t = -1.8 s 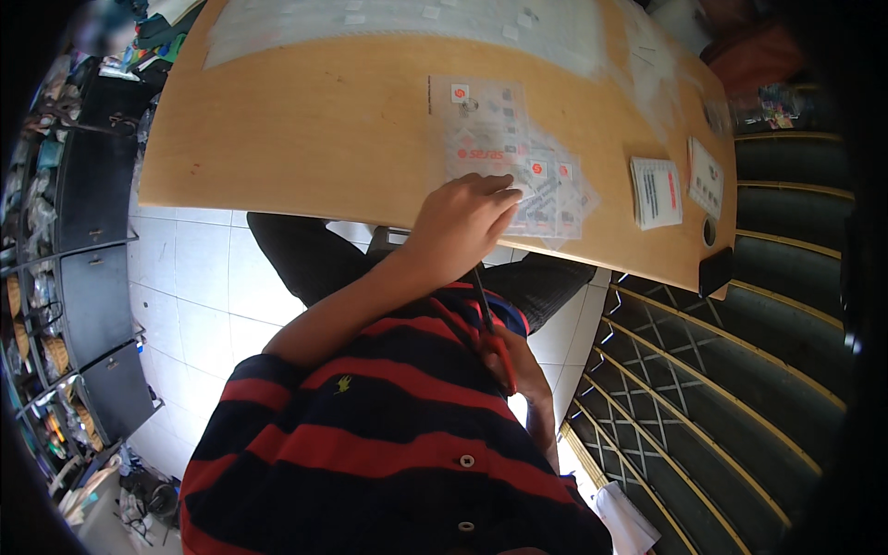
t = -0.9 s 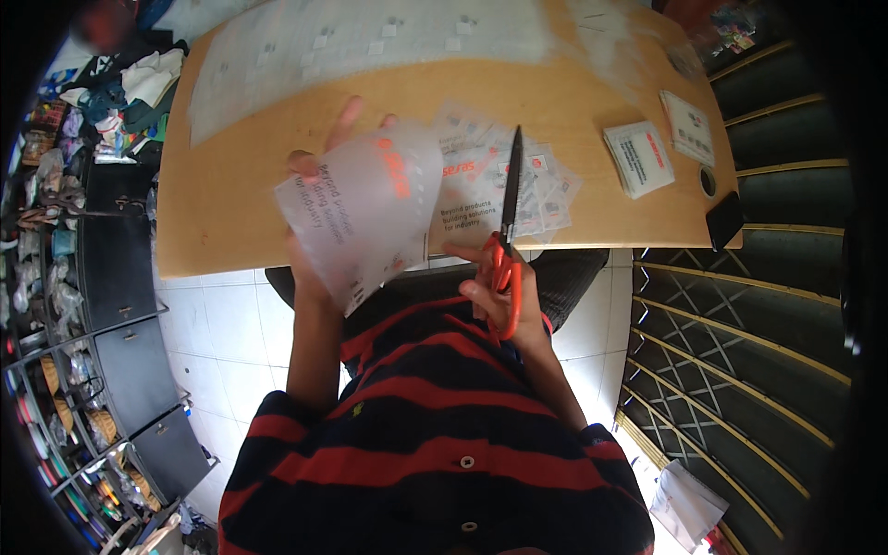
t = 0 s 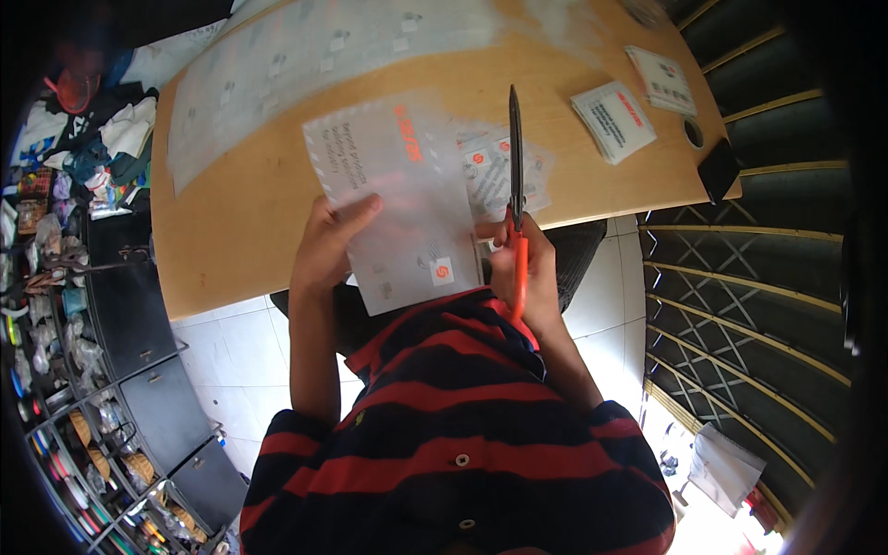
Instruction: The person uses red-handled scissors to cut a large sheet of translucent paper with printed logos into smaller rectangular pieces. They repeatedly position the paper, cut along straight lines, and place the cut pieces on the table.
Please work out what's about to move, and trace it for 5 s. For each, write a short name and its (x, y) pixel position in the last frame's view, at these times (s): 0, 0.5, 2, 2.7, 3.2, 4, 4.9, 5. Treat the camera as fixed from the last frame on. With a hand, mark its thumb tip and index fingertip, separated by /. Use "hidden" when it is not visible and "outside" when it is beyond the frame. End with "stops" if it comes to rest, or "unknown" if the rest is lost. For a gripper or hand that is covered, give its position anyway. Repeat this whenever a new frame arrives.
red-handled scissors: (518, 222) (492, 293) (476, 292) (487, 284) (490, 277) (493, 272) (495, 262) (494, 258)
small translucent printed sheet: (397, 201) (350, 152) (366, 179) (376, 163) (391, 167) (396, 168) (413, 177) (405, 176)
left hand: (379, 201)/(387, 184) (319, 155)/(328, 142) (335, 181)/(331, 174) (345, 166)/(341, 159) (360, 165)/(352, 158) (361, 169)/(357, 164) (379, 180)/(372, 172) (375, 179)/(369, 173)
right hand: (483, 249)/(500, 250) (478, 340)/(489, 317) (473, 327)/(473, 318) (475, 318)/(485, 316) (477, 326)/(489, 309) (497, 331)/(489, 306) (490, 323)/(492, 299) (486, 322)/(493, 299)

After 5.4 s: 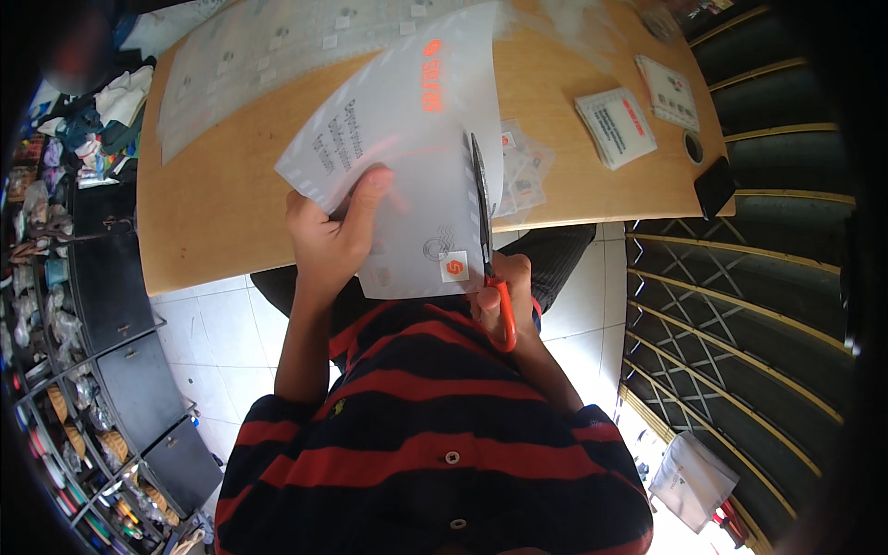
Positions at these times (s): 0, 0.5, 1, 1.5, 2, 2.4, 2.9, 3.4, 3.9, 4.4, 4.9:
red-handled scissors: (487, 247) (491, 240) (490, 234) (498, 226) (516, 188) (564, 100) (592, 21) (534, 178) (512, 224) (484, 255) (483, 256)
small translucent printed sheet: (413, 169) (412, 173) (410, 178) (422, 195) (442, 179) (485, 101) outside (411, 43) (392, 85) (414, 156) (413, 166)
left hand: (384, 171)/(382, 163) (391, 183)/(390, 176) (394, 189)/(394, 186) (403, 202)/(405, 199) (429, 185)/(433, 182) (480, 102)/(486, 86) outside (408, 27)/(408, 24) (382, 56)/(380, 57) (409, 137)/(409, 125) (409, 142)/(409, 129)
right hand: (482, 305)/(481, 288) (485, 291)/(475, 282) (491, 281)/(480, 276) (505, 271)/(486, 262) (523, 218)/(495, 235) (581, 103)/(534, 151) (598, 9)/(567, 47) (552, 209)/(520, 211) (524, 277)/(507, 250) (478, 292)/(483, 286) (483, 312)/(482, 285)

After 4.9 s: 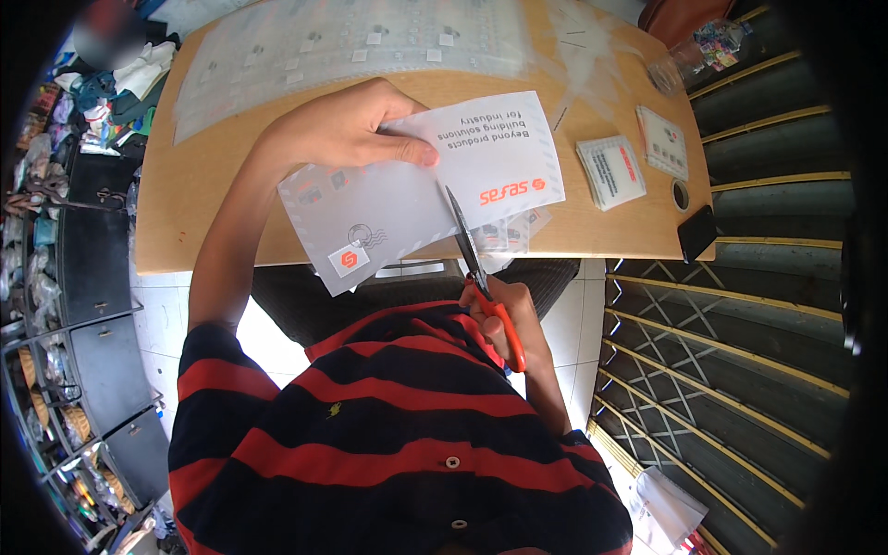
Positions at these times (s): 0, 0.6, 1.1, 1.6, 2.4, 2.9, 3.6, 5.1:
red-handled scissors: (479, 277) (477, 273) (480, 274) (493, 267) (493, 265) (492, 260) (483, 227) (556, 249)
small translucent printed sheet: (427, 186) (428, 190) (437, 205) (446, 198) (461, 212) (453, 211) (438, 206) hidden
pile of translucent printed pieces: (502, 239) (502, 239) (502, 239) (502, 239) (502, 239) (502, 239) (502, 239) (289, 169)
left hand: (429, 163)/(428, 152) (439, 151)/(410, 167) (455, 163)/(421, 185) (451, 166)/(431, 167) (440, 184)/(423, 179) (441, 189)/(420, 185) (437, 182)/(414, 177) (334, 197)/(346, 165)
right hand: (477, 327)/(473, 306) (461, 316)/(476, 311) (458, 320)/(477, 309) (478, 309)/(481, 306) (492, 306)/(486, 301) (487, 291)/(482, 293) (491, 245)/(475, 280) (566, 261)/(525, 288)

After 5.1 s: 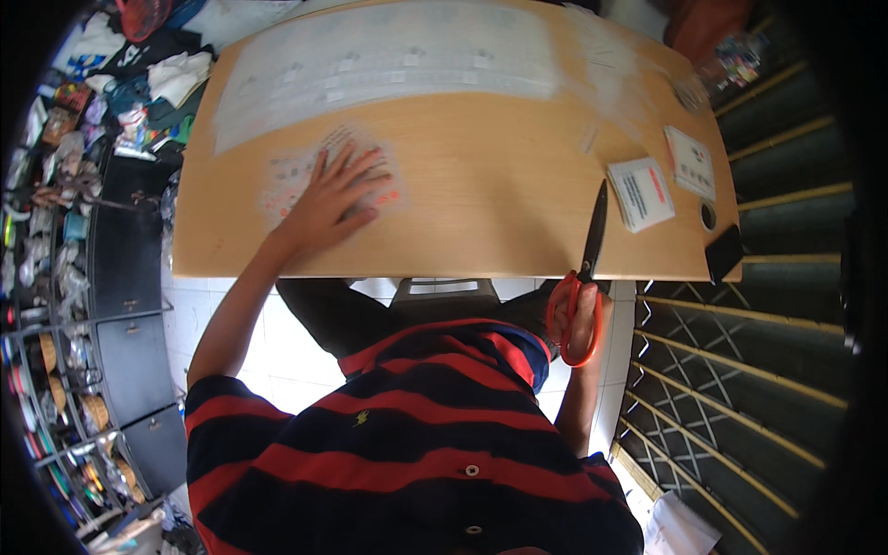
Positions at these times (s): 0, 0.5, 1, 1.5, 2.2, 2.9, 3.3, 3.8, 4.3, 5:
red-handled scissors: (587, 271) (578, 250) (575, 247) (572, 247) (564, 308) (520, 292) (513, 308) (557, 291) (570, 257) (700, 238)
pile of translucent printed pieces: (330, 186) (266, 198) stops
large translucent printed sheet: (383, 58) (383, 58) (383, 58) (383, 58) (383, 58) (383, 58) (383, 57) outside outside outside
left hand: (374, 214)/(386, 184) (215, 198)/(178, 116) unknown
right hand: (597, 283)/(556, 309) (588, 256)/(551, 288) (587, 255)/(547, 287) (589, 254)/(554, 299) (566, 319)/(543, 342) (516, 311)/(514, 325) (508, 324)/(504, 338) (537, 325)/(536, 316) (541, 294)/(542, 280) (669, 275)/(650, 233)

